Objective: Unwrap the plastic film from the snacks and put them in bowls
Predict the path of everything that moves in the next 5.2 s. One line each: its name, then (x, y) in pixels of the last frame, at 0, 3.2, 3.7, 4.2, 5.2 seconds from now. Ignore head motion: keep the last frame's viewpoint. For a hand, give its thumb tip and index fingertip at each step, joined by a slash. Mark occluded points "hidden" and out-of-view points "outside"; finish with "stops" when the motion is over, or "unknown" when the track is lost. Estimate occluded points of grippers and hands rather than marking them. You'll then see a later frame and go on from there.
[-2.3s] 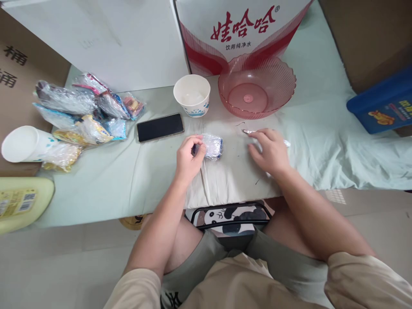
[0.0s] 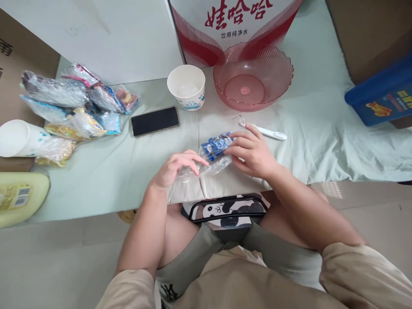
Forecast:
clear plastic film: (207, 165) (221, 158) (218, 158) (209, 163) (218, 145)
small blue snack packet: (216, 142) (224, 96) stops
small blue snack packet: (219, 150) hidden hidden (249, 104) (249, 104)
left hand: (191, 160)/(198, 177) (199, 143)/(202, 145) (199, 143)/(201, 144) (199, 144)/(200, 141) (182, 160)/(185, 156)

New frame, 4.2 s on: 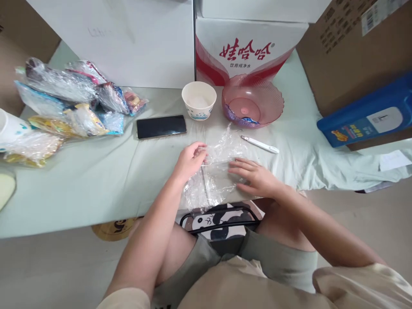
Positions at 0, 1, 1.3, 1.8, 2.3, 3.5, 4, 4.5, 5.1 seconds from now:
clear plastic film: (216, 170) (229, 152) (230, 150) (226, 160) (223, 161) (228, 156) (228, 168) (227, 166) (234, 157)
left hand: (207, 152)/(208, 149) (193, 165)/(194, 162) (191, 150)/(188, 153) (191, 152)/(192, 155) (191, 159)/(190, 146) (221, 155)/(221, 152) (214, 151)/(211, 155) (212, 161)/(211, 143) (226, 158)/(219, 150)
right hand: (239, 184)/(228, 174) (265, 158)/(264, 158) (272, 149)/(270, 152) (260, 148)/(261, 147) (253, 157)/(254, 142) (238, 153)/(233, 150) (244, 155)/(242, 160) (244, 152)/(240, 138) (247, 153)/(247, 141)

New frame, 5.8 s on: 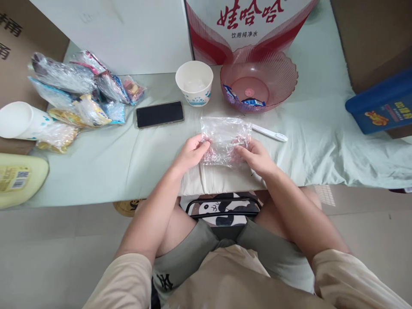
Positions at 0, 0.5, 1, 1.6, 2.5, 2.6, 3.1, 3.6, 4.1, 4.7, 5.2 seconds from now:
clear plastic film: (225, 142) (226, 154) (243, 130) (226, 155) hidden hidden hidden hidden hidden hidden hidden
white utility knife: (267, 132) (267, 132) (267, 132) (267, 132) (267, 132) (267, 132) (264, 132) (261, 131) (258, 130) (233, 136) (244, 134)
clear plastic film: (66, 76) (66, 76) (66, 76) (66, 76) (66, 76) (66, 76) (66, 76) (185, 116) (209, 129) (209, 128) (191, 117)
brown snack packet: hidden hidden hidden hidden hidden hidden (65, 78) (182, 117) (208, 130) (207, 127) (190, 118)
blue snack packet with barcode: hidden hidden hidden hidden hidden hidden hidden (204, 128) (210, 143) (211, 134) (201, 127)
left hand: (212, 144)/(211, 143) (208, 147)/(209, 151) (215, 143)/(209, 138) (226, 150)/(227, 144) (197, 144)/(197, 151) (195, 145)/(196, 152) (199, 150)/(196, 156) (197, 145)/(198, 148) (206, 134)/(199, 120) (208, 132)/(200, 118) (190, 121)/(178, 114)
right hand: (230, 147)/(232, 147) (244, 140)/(244, 148) (242, 139)/(247, 142) (228, 156)/(235, 151) (163, 71)/(177, 73) (172, 79)/(180, 75) (115, 99)/(109, 97) (201, 118)/(213, 92) (262, 132)/(262, 125) (233, 144)/(229, 152) (243, 142)/(237, 146)

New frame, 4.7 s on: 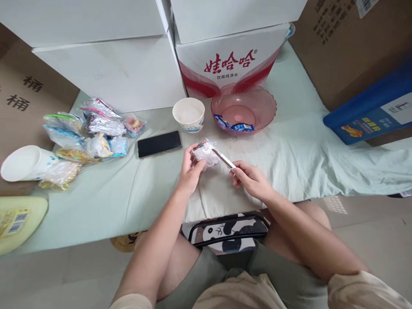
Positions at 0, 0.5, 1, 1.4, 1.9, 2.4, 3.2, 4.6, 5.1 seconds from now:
white utility knife: (229, 163) (238, 160) (255, 150) (259, 152) stops
clear plastic film: (206, 154) (190, 147) (210, 163) (215, 173) (224, 164) (219, 180) (221, 185) (221, 173) (220, 172)
brown snack packet: (205, 154) (189, 148) (209, 165) (216, 177) (220, 165) (217, 170) (231, 178) hidden (246, 99)
blue snack packet with barcode: (209, 160) (199, 154) (218, 172) (229, 181) (232, 162) (229, 165) (223, 173) (259, 118) (259, 118)
left hand: (206, 159)/(198, 145) (189, 151)/(178, 144) (209, 167)/(201, 156) (204, 163)/(196, 157) (201, 165)/(197, 160) (195, 179)/(196, 178) (211, 161)/(204, 164) (198, 154)/(194, 158) (198, 154)/(195, 159)
right hand: (230, 168)/(227, 174) (240, 164)/(234, 167) (255, 154)/(252, 145) (238, 169)/(229, 169) (248, 163)/(247, 151) (243, 176)/(238, 179) (228, 180)/(219, 168) unknown

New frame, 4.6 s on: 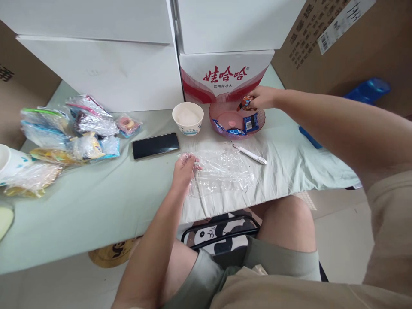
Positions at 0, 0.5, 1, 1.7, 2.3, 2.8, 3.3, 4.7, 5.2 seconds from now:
clear plastic film: (222, 172) (222, 171) (222, 172) (222, 172) (222, 172) (222, 172) (222, 172) (206, 173) (212, 179)
brown snack packet: hidden (240, 107) (239, 108) (246, 109) (246, 113) (242, 113) (240, 110) (245, 111) (245, 111)
left hand: (199, 155)/(194, 159) (199, 155)/(194, 160) (198, 155)/(195, 160) (198, 156)/(195, 160) (197, 157)/(195, 160) (197, 156)/(196, 160) (197, 156)/(195, 160) (175, 158)/(173, 159) (190, 176)/(181, 154)

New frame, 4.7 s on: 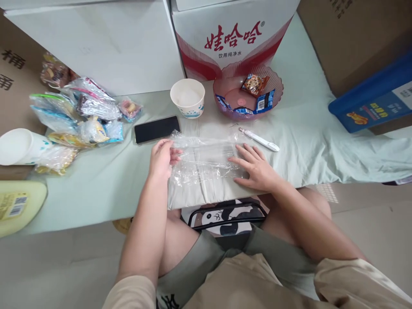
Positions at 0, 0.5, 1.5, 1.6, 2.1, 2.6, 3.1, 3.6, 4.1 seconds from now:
clear plastic film: (206, 159) (211, 165) (202, 155) (204, 152) (215, 150) (220, 150) (222, 159) (222, 162) (225, 160)
left hand: (173, 142)/(172, 143) (188, 161)/(180, 138) (169, 155)/(163, 149) (183, 166)/(178, 159) (188, 170)/(192, 173) (180, 158)/(178, 162) (186, 153)/(185, 157) (184, 149)/(184, 153) (186, 147)/(186, 152)
right hand: (234, 177)/(227, 159) (244, 162)/(250, 176) (235, 169)/(230, 170) (239, 162)/(231, 163) (249, 162)/(243, 159) (264, 155)/(253, 154) (259, 145)/(251, 162) (254, 148)/(254, 154) (263, 150)/(258, 146)

